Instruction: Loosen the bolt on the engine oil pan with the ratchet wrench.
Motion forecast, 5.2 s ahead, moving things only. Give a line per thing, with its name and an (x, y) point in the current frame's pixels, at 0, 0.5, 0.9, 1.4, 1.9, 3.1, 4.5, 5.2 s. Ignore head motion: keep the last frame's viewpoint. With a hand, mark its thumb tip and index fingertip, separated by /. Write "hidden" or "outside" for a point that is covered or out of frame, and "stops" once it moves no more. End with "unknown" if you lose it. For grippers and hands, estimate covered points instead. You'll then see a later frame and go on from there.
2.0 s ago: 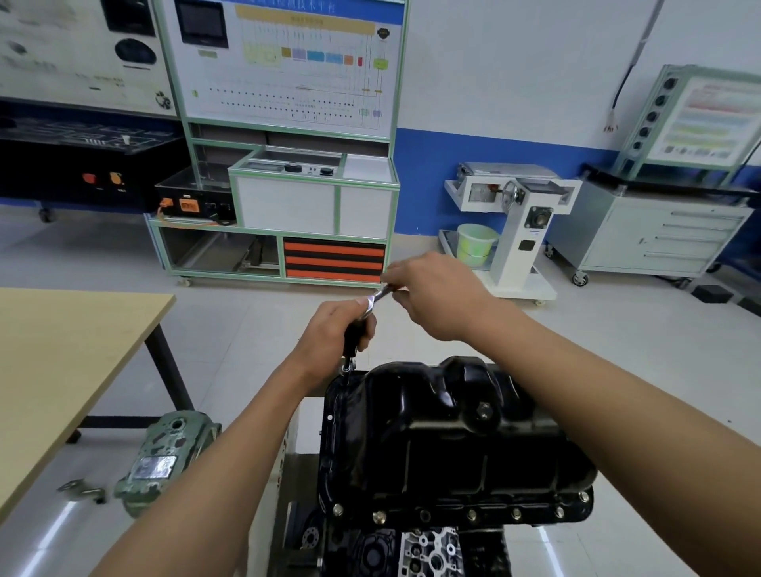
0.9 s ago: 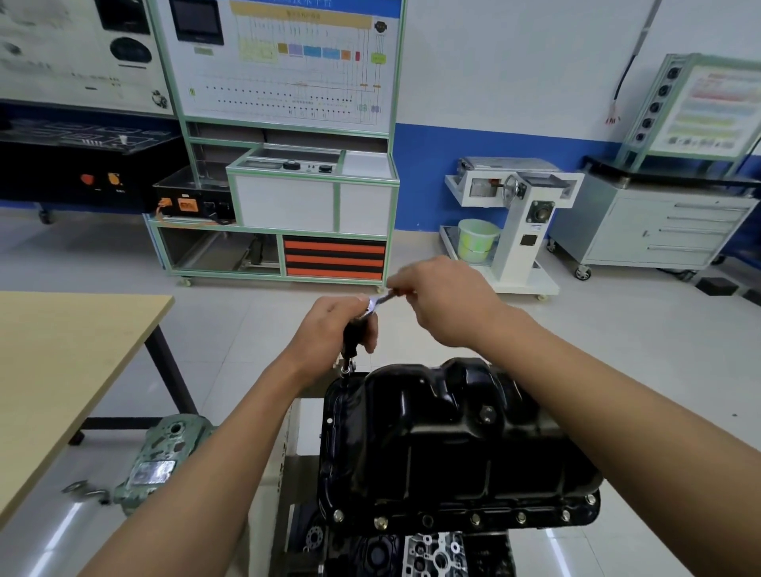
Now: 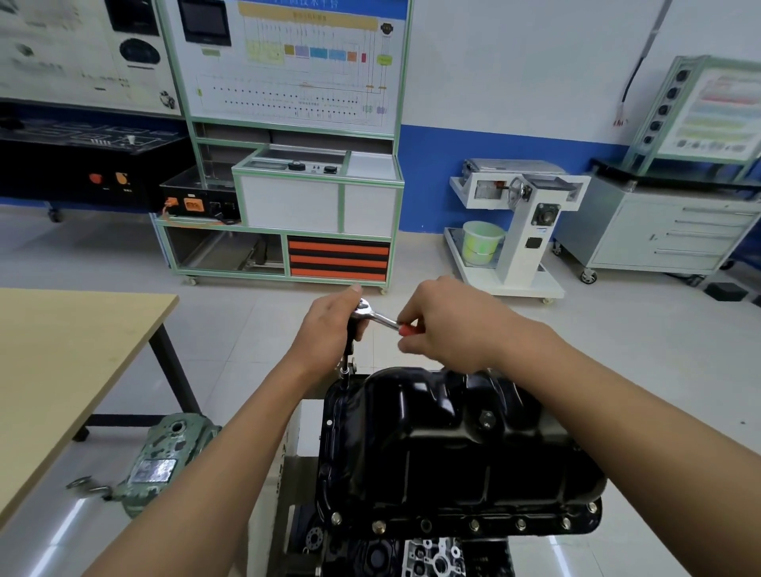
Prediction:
ratchet wrench with red handle and socket extension: (373, 315) (368, 300) (367, 333) (382, 297) (373, 328) (373, 325) (386, 305) (366, 335)
left hand: (362, 283)/(367, 330) (351, 281)/(365, 328) (339, 274)/(360, 325) (381, 287)/(378, 335) (365, 269)/(368, 317) (361, 274)/(366, 319) (395, 308)/(387, 350) (361, 272)/(365, 320)
right hand: (401, 338)/(411, 342) (411, 305)/(397, 293) (369, 371)/(410, 374) (404, 285)/(395, 293) (367, 358)/(401, 366) (385, 361)/(401, 359) (406, 287)/(392, 294) (353, 376)/(410, 374)

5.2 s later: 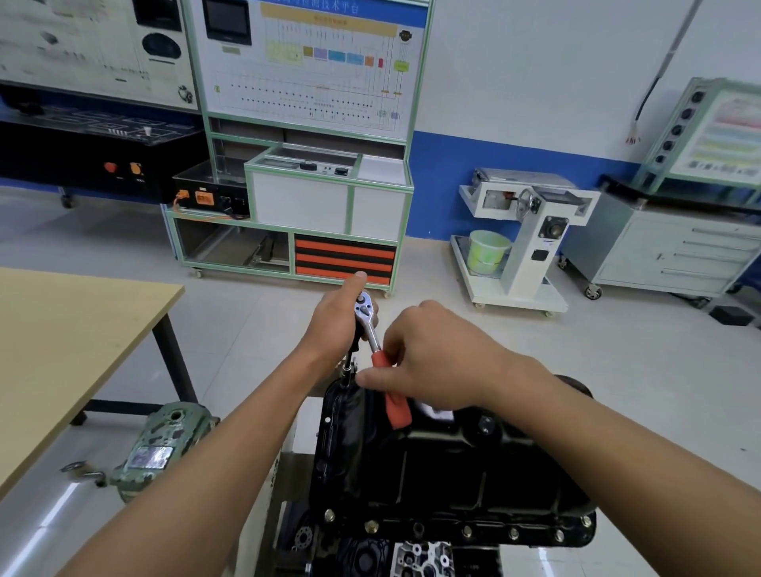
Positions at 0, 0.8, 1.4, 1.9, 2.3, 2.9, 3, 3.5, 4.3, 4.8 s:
ratchet wrench with red handle and socket extension: (371, 333) (378, 306) (381, 314) (376, 297) (370, 324) (374, 287) (374, 291) (377, 312) (383, 309) (370, 309)
left hand: (369, 271)/(370, 318) (369, 273)/(368, 324) (381, 292)/(372, 339) (365, 267)/(372, 322) (363, 269)/(368, 317) (372, 278)/(361, 325) (368, 273)/(362, 322) (363, 261)/(377, 312) (373, 271)/(383, 318) (350, 270)/(368, 320)
right hand: (356, 373)/(413, 374) (408, 309)/(422, 321) (420, 309)/(417, 315) (408, 309)/(414, 307) (368, 359)/(407, 366) (410, 299)/(383, 261) (405, 298)/(398, 287) (387, 341)/(408, 349) (405, 321)/(421, 321) (399, 323)/(408, 334)

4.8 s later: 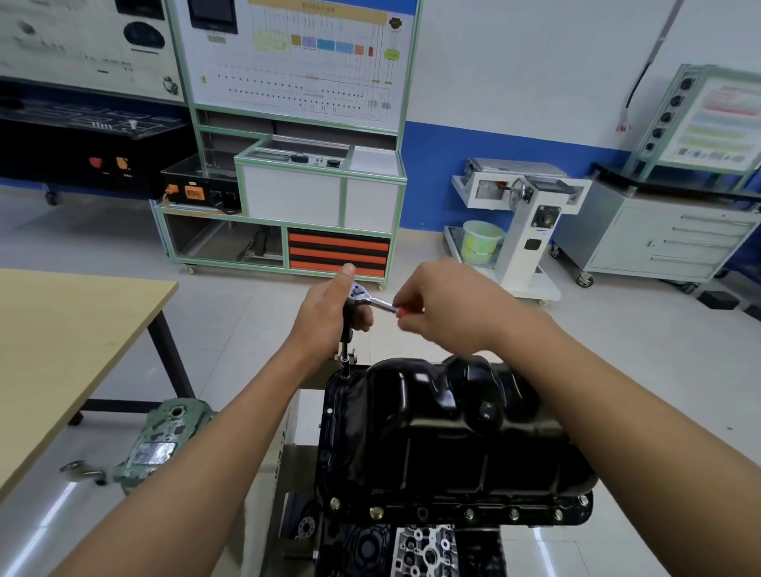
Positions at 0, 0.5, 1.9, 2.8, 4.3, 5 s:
ratchet wrench with red handle and socket extension: (370, 300) (369, 283) (392, 303) (380, 282) (377, 320) (370, 296)
left hand: (349, 262)/(368, 311) (384, 279)/(367, 323) (382, 263)/(382, 305) (376, 269)/(371, 317) (362, 259)/(361, 306) (364, 263)/(377, 324)
right hand: (399, 313)/(408, 324) (403, 295)/(383, 260) (399, 323)/(422, 322) (405, 288)/(392, 269) (361, 351)/(404, 340) (392, 276)/(375, 281)

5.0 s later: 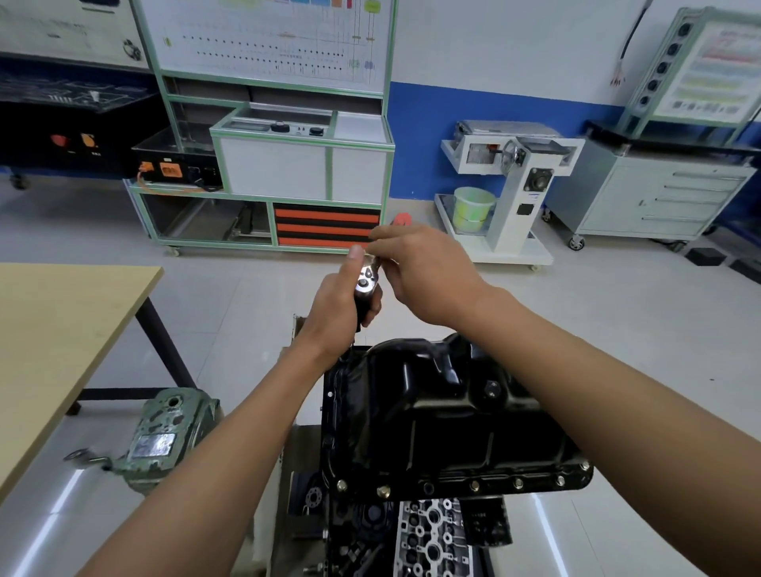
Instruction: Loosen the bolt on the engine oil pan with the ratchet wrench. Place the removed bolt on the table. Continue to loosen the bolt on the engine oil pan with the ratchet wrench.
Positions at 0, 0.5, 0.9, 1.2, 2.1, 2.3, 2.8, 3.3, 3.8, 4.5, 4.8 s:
ratchet wrench with red handle and socket extension: (366, 278) (376, 292) (360, 271) (378, 286) (414, 246) (344, 243) outside outside outside (425, 242) (406, 263)
small metal bolt: hidden hidden hidden hidden (332, 341) (269, 348) outside outside hidden hidden hidden
left hand: (358, 244)/(376, 307) (369, 250)/(372, 297) (377, 268)/(381, 310) (333, 363)/(342, 351) (328, 347)/(331, 350) (266, 354)/(269, 349) outside outside outside (426, 281)/(438, 269) (411, 292)/(428, 277)
right hand: (389, 256)/(370, 261) (380, 316)/(415, 317) (369, 274)/(349, 259) (370, 332)/(375, 283) (381, 271)/(408, 264) (313, 269)/(349, 266) outside outside outside (403, 254)/(434, 258) (390, 272)/(405, 276)

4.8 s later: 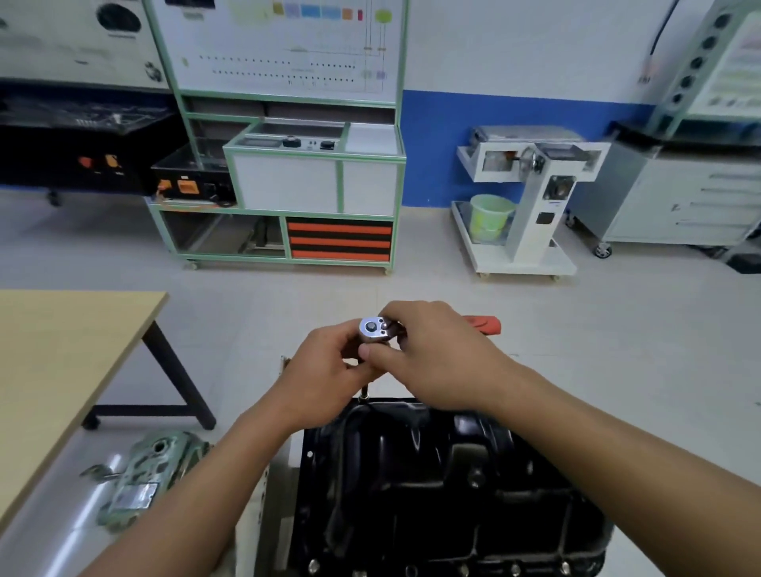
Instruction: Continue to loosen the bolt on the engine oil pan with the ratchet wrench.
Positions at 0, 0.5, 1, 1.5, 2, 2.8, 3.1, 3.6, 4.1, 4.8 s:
ratchet wrench with red handle and socket extension: (378, 328) (381, 349) (397, 350) (385, 333) (375, 368) (388, 334) (381, 371) (381, 329) (393, 342) (385, 343)
left hand: (386, 359)/(402, 345) (395, 365)/(399, 354) (399, 363)/(383, 373) (388, 312)/(387, 378) (364, 307)/(374, 357) (380, 308)/(379, 366) (374, 308)/(380, 356) (400, 335)/(390, 379) (379, 298)/(385, 351) (381, 325)/(392, 374)
right hand: (358, 342)/(377, 343) (409, 366)/(406, 374) (466, 349)/(452, 350) (419, 299)/(393, 293) (389, 432)/(414, 416) (424, 333)/(430, 326) (371, 442)/(417, 449) (426, 303)/(400, 305) (409, 355)/(441, 363) (422, 316)/(399, 317)

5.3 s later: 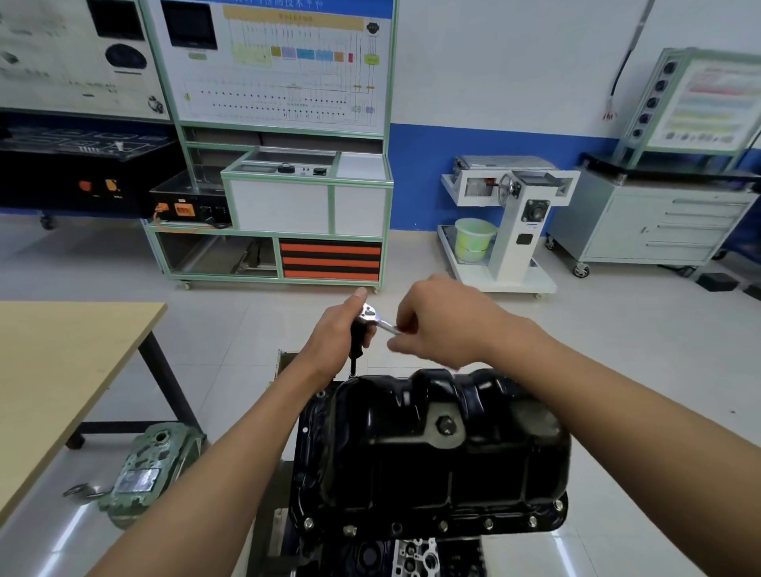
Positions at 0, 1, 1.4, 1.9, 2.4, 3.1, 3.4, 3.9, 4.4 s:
ratchet wrench with red handle and socket extension: (375, 319) (369, 312) (373, 339) (377, 319) (379, 315) (377, 316) (364, 306) (364, 339) (375, 305)
left hand: (365, 287)/(375, 334) (368, 301)/(372, 339) (369, 289)/(373, 332) (367, 300)/(373, 341) (367, 294)/(377, 337) (367, 304)/(378, 347) (355, 293)/(366, 335) (354, 287)/(362, 329) (380, 306)/(381, 349)
right hand: (387, 339)/(403, 338) (397, 296)/(374, 290) (365, 366)/(396, 358) (409, 317)/(402, 315) (403, 311)/(409, 320) (410, 308)/(403, 287) (405, 293)/(393, 292) (363, 378)/(402, 364) (399, 289)/(375, 282)

